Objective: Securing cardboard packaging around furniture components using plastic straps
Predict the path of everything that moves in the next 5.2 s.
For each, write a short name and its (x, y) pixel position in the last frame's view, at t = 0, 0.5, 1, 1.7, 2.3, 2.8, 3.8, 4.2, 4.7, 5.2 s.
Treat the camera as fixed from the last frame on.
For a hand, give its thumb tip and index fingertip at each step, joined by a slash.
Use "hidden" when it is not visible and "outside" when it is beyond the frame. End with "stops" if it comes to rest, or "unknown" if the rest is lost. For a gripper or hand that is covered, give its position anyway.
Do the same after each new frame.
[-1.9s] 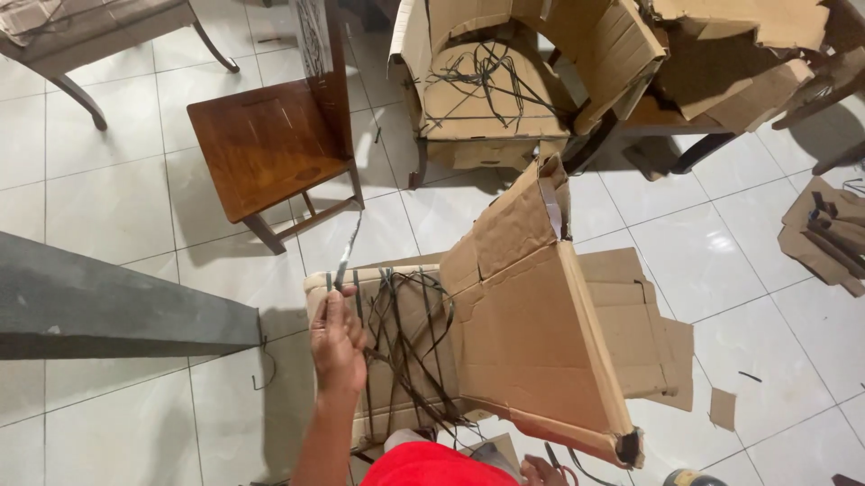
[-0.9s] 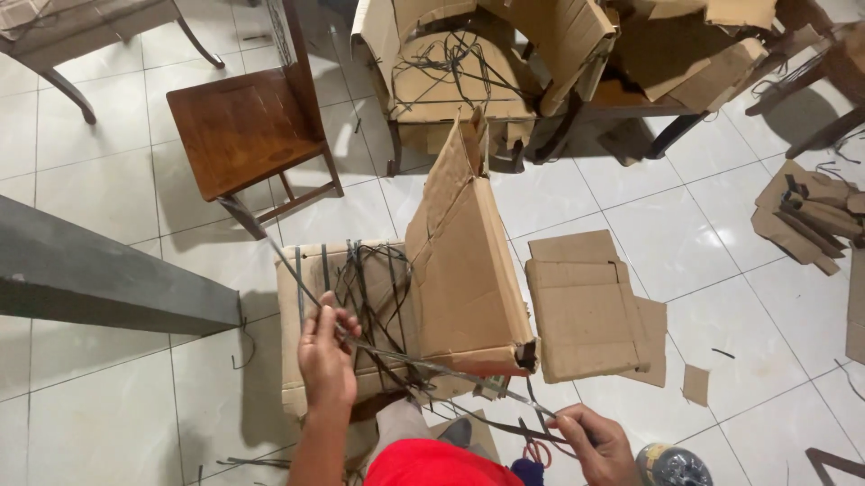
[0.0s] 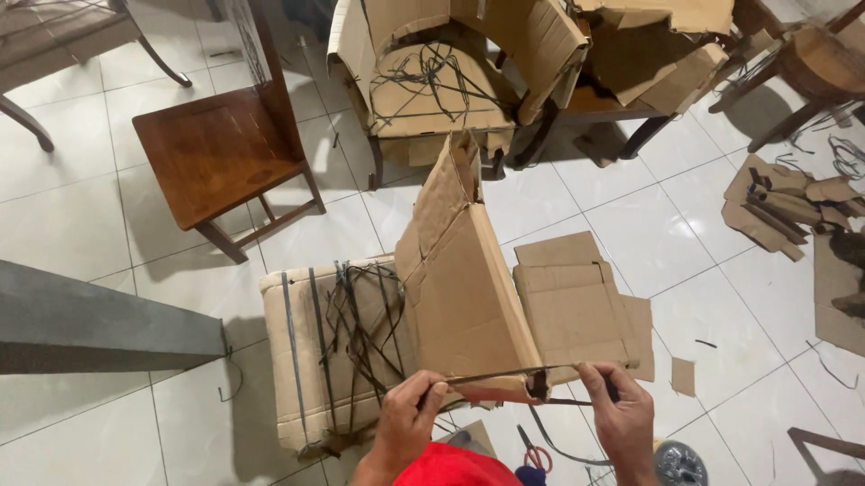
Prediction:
black plastic strap: (511, 373) (493, 370) (508, 390) (512, 384) (503, 364) (509, 348) (423, 180) (438, 219) (435, 288) (452, 300)
left hand: (443, 385)/(446, 392) (451, 387)/(456, 373) (480, 404)/(477, 375) (502, 412)/(494, 385) (490, 398)/(479, 383) (472, 383)/(474, 377) (421, 196)/(424, 199) (442, 242)/(442, 238) (445, 373)/(452, 371) (474, 412)/(482, 408)
right hand: (584, 374)/(578, 372) (527, 426)/(532, 370) (527, 423)/(517, 365) (525, 408)/(517, 363) (527, 387)/(516, 362) (564, 319)/(567, 334) (478, 193)/(469, 196) (475, 246)/(461, 230) (507, 336)/(496, 317) (525, 375)/(507, 374)

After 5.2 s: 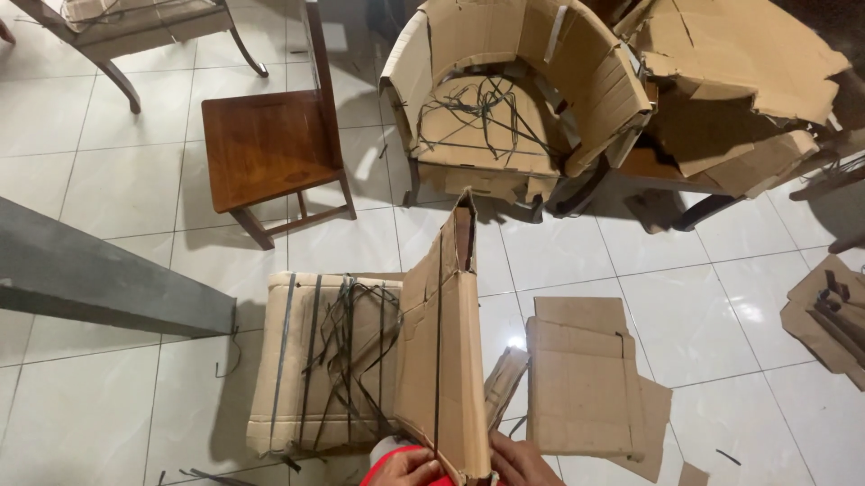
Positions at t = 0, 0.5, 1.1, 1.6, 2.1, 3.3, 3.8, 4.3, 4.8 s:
black plastic strap: (438, 344) (441, 361) (445, 374) (449, 385) (450, 384) (441, 408) (443, 398) (442, 395) (434, 405)
left hand: (434, 469)/(445, 466) (444, 479)/(453, 478) outside outside outside (447, 478)/(462, 483) (450, 477)/outside (450, 483)/(462, 484) (441, 484)/(453, 484)
right hand: (489, 451)/(472, 442) outside outside outside outside outside outside outside outside

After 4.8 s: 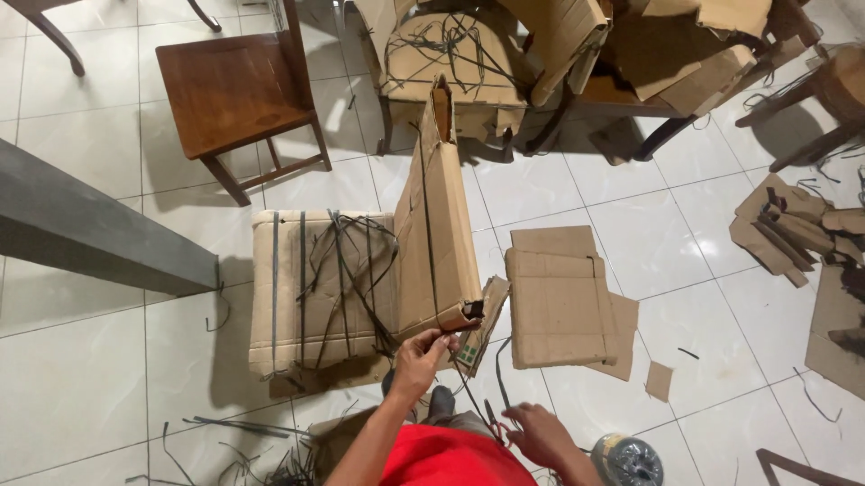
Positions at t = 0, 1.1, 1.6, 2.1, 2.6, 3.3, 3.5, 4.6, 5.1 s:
black plastic strap: (434, 277) (435, 275) (435, 276) (432, 260) (433, 242) (395, 202) (426, 321) (449, 53) (408, 178)
left hand: (446, 339)/(456, 339) (442, 351)/(446, 354) (446, 361)/(449, 362) (419, 242)/(416, 235) (424, 128)/(425, 137) (377, 216)/(380, 200) (418, 323)/(425, 302) (368, 75)/(373, 86) (394, 216)/(402, 223)
right hand: (506, 430)/(503, 419) (456, 359)/(455, 349) (458, 355)/(454, 354) (456, 350)/(453, 360) (469, 354)/(472, 352) (439, 378)/(437, 378) (431, 364)/(437, 310) (523, 104)/(515, 112) (487, 216)/(476, 225)

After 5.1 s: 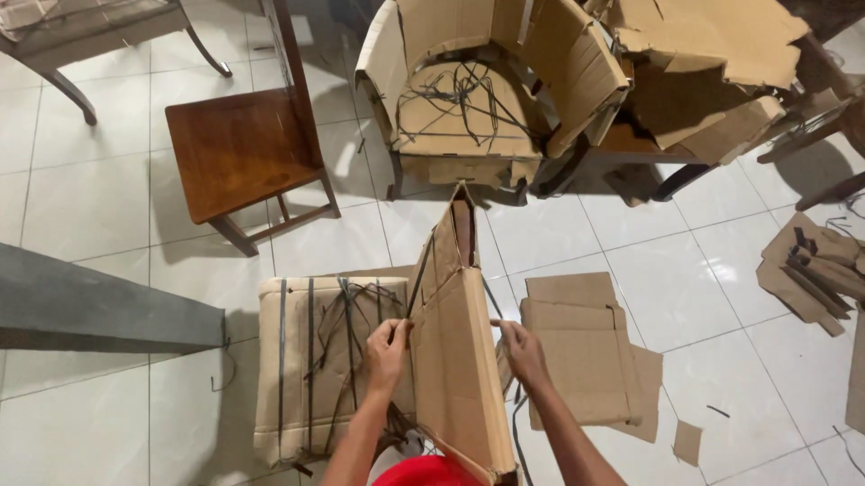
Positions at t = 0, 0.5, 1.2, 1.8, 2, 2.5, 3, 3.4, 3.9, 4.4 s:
black plastic strap: (419, 277) (426, 353) (438, 363) (448, 376) (450, 381) (451, 388) (451, 395) stops
left hand: (404, 321)/(412, 326) (426, 415)/(431, 413) (434, 448)/(437, 445) (458, 477)/(463, 474) outside/(470, 481) outside outside outside outside outside
right hand: (506, 323)/(493, 326) (510, 430)/(492, 436) (485, 475)/(470, 480) (474, 476)/(467, 476) (473, 474)/(470, 482) (472, 481)/(460, 481) outside/(463, 479) (476, 485)/(468, 478) outside/(493, 481) outside/(483, 475)

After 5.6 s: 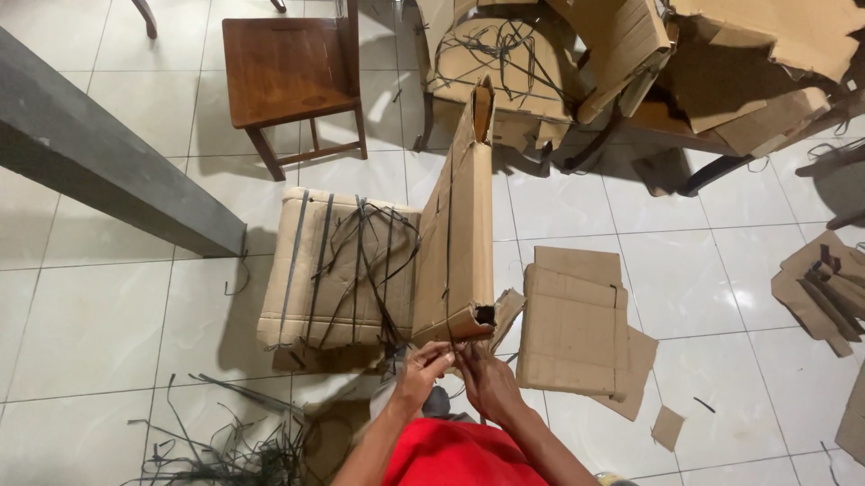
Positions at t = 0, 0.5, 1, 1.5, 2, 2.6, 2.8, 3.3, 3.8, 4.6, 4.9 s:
black plastic strap: (449, 277) (447, 278) (451, 273) (451, 267) (448, 266) (451, 257) (448, 256) (452, 258) (450, 254) (448, 263) (451, 263)
left hand: (450, 359)/(456, 351) (449, 366)/(449, 367) (414, 331)/(423, 340) (420, 313)/(422, 324) (423, 285)/(414, 306) (427, 279)/(430, 304) (439, 277)/(437, 295) (424, 302)/(430, 317) (447, 333)/(448, 323) (451, 350)/(453, 355) (455, 364)/(457, 362)
right hand: (462, 364)/(460, 350) (461, 367)/(462, 371) (482, 340)/(482, 349) (517, 321)/(508, 333) (508, 304)/(503, 312) (509, 296)/(499, 305) (501, 295)/(492, 298) (493, 320)/(479, 325) (468, 335)/(468, 337) (462, 340)/(464, 339) (457, 344)/(455, 342)

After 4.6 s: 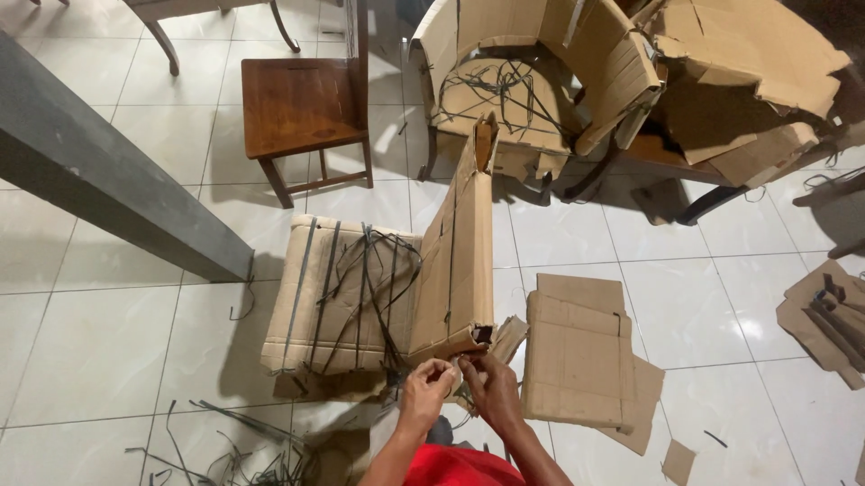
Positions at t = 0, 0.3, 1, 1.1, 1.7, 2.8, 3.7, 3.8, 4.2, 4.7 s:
right hand: (463, 363)/(465, 362) (458, 366)/(457, 365) (462, 374)/(463, 375) (460, 375)/(463, 373) (463, 382)/(460, 371) (470, 369)/(471, 362) (469, 375)/(463, 367) stops

